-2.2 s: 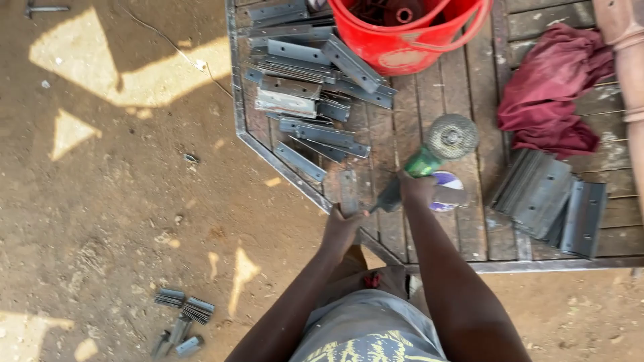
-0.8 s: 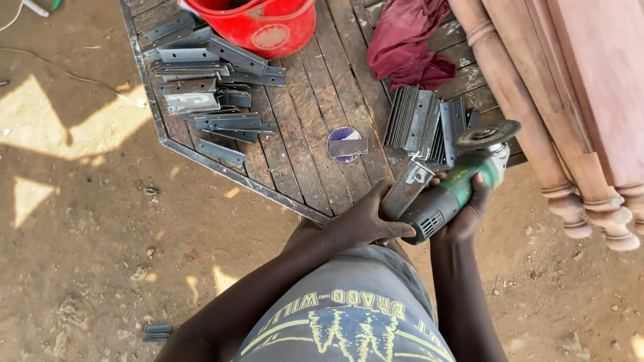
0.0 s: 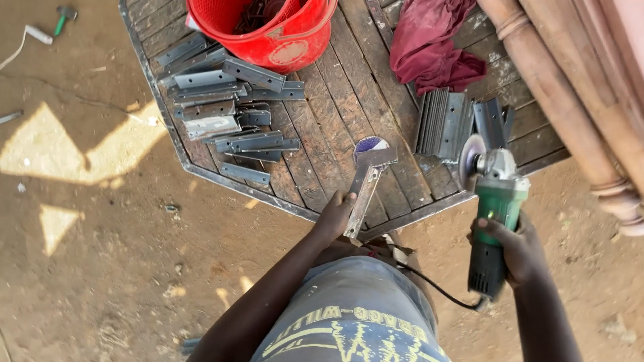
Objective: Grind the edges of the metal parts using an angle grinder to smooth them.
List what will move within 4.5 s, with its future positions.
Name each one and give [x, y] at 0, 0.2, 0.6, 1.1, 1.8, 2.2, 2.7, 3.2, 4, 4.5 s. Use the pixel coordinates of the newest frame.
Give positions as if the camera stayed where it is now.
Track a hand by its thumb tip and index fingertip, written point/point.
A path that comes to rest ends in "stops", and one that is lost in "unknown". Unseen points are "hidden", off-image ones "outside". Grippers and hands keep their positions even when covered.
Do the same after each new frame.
green angle grinder: [496, 216] [458, 244] [446, 326] [435, 299] [379, 218] [368, 211] [364, 197] [375, 207] [377, 210] [364, 205]
steel angle bracket with holes: [362, 201] [358, 196] [353, 185] [327, 103] [341, 199] [332, 194] [330, 199] [338, 196] [335, 183] [333, 183]
left hand: [354, 191]/[352, 195] [358, 211]/[343, 186] [350, 190]/[351, 171] [323, 93]/[315, 103] [336, 182]/[336, 192] [334, 180]/[330, 191] [338, 182]/[337, 192] [339, 183]/[337, 194] [328, 185]/[330, 184] [329, 185]/[330, 183]
right hand: [482, 222]/[490, 214] [439, 250]/[453, 243] [429, 318]/[444, 327] [418, 290]/[434, 296] [356, 220]/[382, 224] [345, 215]/[371, 216] [343, 206]/[373, 205] [353, 214]/[385, 213] [358, 219]/[388, 216] [343, 212]/[375, 208]

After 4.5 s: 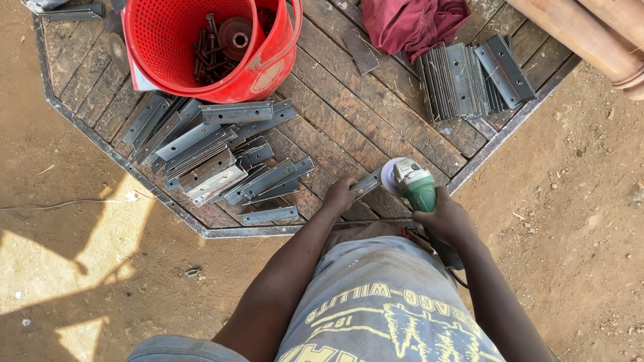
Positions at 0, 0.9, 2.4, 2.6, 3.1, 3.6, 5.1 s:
green angle grinder: [423, 199] [426, 202] [452, 233] [446, 234] [413, 226] [409, 215] [448, 225]
steel angle bracket with holes: [364, 186] [368, 183] [349, 216] [358, 206] [359, 203] stops
left hand: [361, 189]/[359, 187] [363, 190]/[361, 186] [351, 221]/[342, 212] [356, 213]/[353, 213] [356, 207]/[355, 204] [358, 207]/[358, 205] [348, 183]/[366, 206]
right hand: [407, 216]/[432, 197] [415, 219]/[438, 201] [436, 245]/[456, 235] [430, 251]/[450, 234] [403, 247]/[422, 222] [401, 235]/[421, 213] [432, 242]/[453, 223]

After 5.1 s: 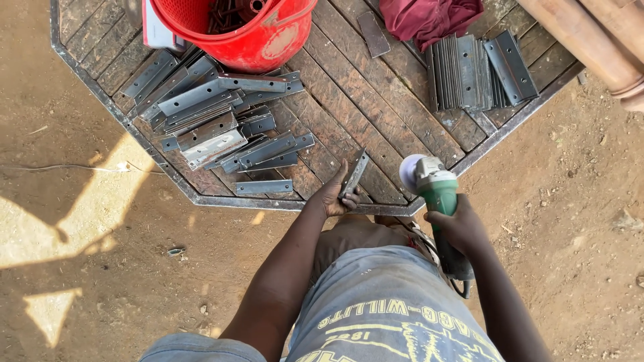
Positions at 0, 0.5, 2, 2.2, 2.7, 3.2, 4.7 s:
green angle grinder: [441, 204] [445, 208] [428, 212] [434, 219] [436, 222] [444, 228] [457, 225]
steel angle bracket with holes: [354, 176] [357, 178] [376, 186] [375, 187] [377, 187] [376, 185] [353, 172]
left hand: [346, 157]/[361, 183] [369, 176]/[364, 175] [363, 181]/[366, 187] [365, 183]/[367, 189] [366, 182]/[364, 191] [367, 187]/[363, 190] [343, 158]/[333, 158]
right hand: [424, 218]/[446, 204] [427, 213]/[449, 207] [418, 229]/[438, 213] [421, 233]/[441, 219] [423, 236]/[444, 223] [432, 245]/[455, 231] [438, 234]/[462, 226]

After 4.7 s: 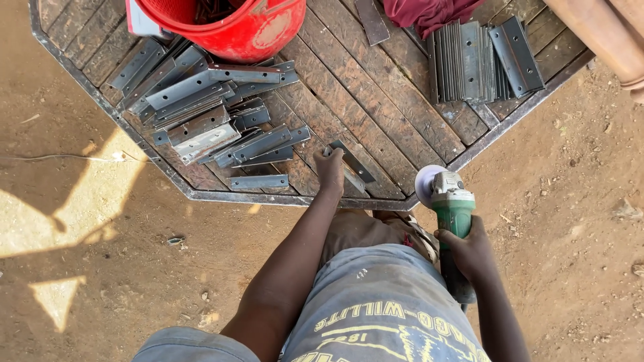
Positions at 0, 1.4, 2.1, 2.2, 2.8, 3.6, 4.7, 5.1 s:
green angle grinder: [454, 223] [432, 213] [467, 219] [470, 217] [458, 221] [445, 198] [471, 203] [493, 177]
steel angle bracket with holes: [350, 166] [369, 163] [367, 132] [368, 123] [350, 156] [386, 178] [352, 177] [338, 160]
left hand: [340, 152]/[329, 151] [351, 132]/[349, 140] [340, 103]/[345, 113] [346, 92]/[346, 102] [349, 174]/[337, 163] [379, 189]/[380, 180] [352, 182]/[341, 172] [319, 153]/[305, 161]
right hand: [434, 233]/[459, 225] [420, 233]/[448, 209] [447, 230]/[462, 219] [447, 229]/[463, 215] [436, 232]/[455, 225] [427, 213]/[454, 197] [450, 211]/[473, 204] [481, 192]/[497, 176]

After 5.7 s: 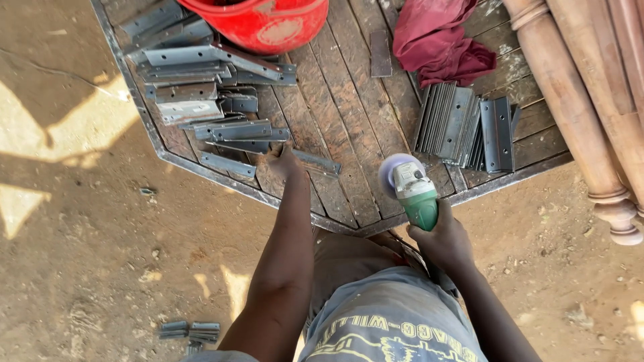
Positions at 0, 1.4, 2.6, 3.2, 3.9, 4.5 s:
green angle grinder: [423, 211] [400, 187] [391, 186] [385, 190] [390, 188] [391, 186]
steel angle bracket with holes: [312, 162] [327, 155] stops
left hand: [288, 143]/[285, 148] [314, 145]/[291, 149] [323, 152]/[325, 159] [318, 151]/[322, 160] stops
right hand: [409, 230]/[430, 207] [388, 204]/[412, 178] [386, 203]/[401, 174] [383, 206]/[393, 177] [383, 204]/[399, 176] [383, 205]/[402, 179]

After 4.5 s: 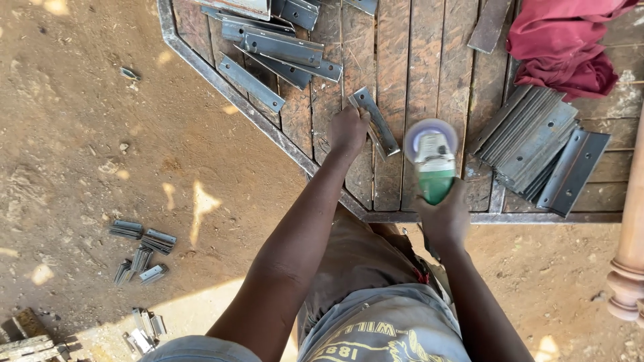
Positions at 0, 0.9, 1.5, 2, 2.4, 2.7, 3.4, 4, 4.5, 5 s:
green angle grinder: [436, 184] [490, 210] [480, 205] [444, 198] [434, 178] [430, 174] [450, 198] [446, 204] [457, 171] [484, 213]
steel angle bracket with holes: [374, 122] [368, 157] [385, 160] [379, 159] [380, 160] [380, 163] [389, 160] [385, 156] [384, 155] [395, 154]
left hand: [362, 111]/[360, 123] [379, 154]/[363, 134] [386, 174]/[367, 173] [359, 178]/[340, 163] [361, 179]/[343, 163] [363, 178]/[345, 163] [348, 169]/[333, 151] [354, 170]/[336, 156] [368, 176]/[337, 152] [380, 171]/[342, 150]
right hand: [418, 202]/[450, 181] [463, 216]/[496, 212] [456, 212]/[481, 208] [421, 206]/[440, 200] [414, 184]/[438, 180] [405, 186]/[433, 178] [440, 211]/[446, 194] [446, 207]/[429, 213] [441, 188]/[464, 175] [466, 227]/[485, 213]

